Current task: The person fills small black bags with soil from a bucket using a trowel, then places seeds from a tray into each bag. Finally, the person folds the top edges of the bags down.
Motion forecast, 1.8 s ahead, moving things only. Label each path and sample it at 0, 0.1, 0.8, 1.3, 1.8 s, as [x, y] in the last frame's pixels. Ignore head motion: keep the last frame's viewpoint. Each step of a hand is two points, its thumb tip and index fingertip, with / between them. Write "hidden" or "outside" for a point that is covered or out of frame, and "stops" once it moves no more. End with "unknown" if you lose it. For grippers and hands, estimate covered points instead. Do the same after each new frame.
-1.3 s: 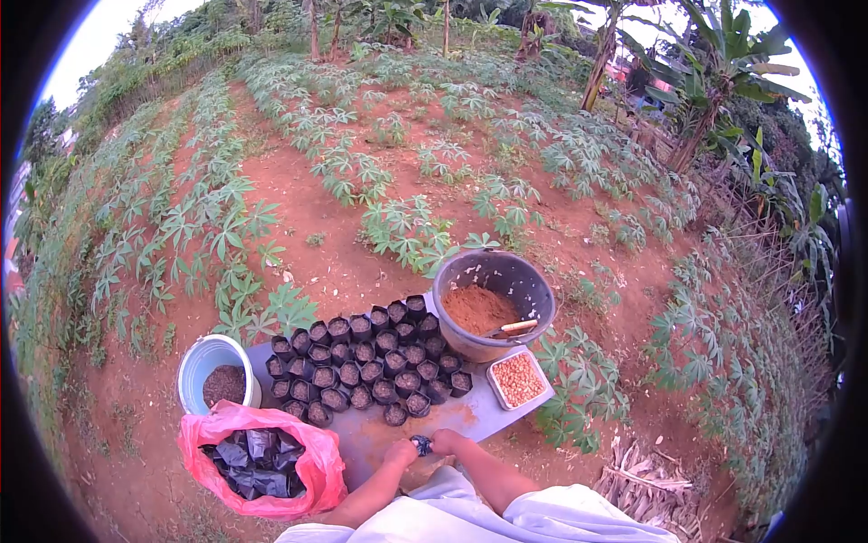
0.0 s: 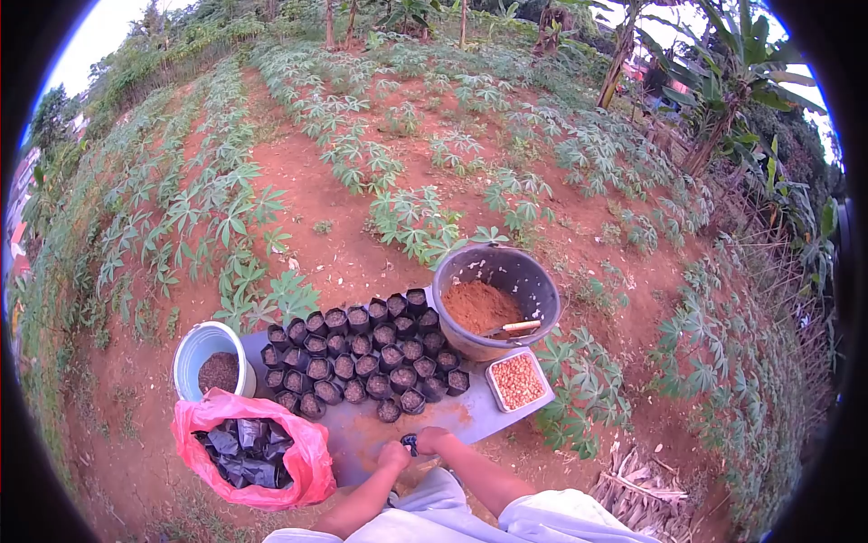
left hand: [410, 448]/[396, 447] [415, 450]/[407, 461] [400, 434]/[391, 434] [403, 451]/[394, 460] [402, 447]/[395, 458]

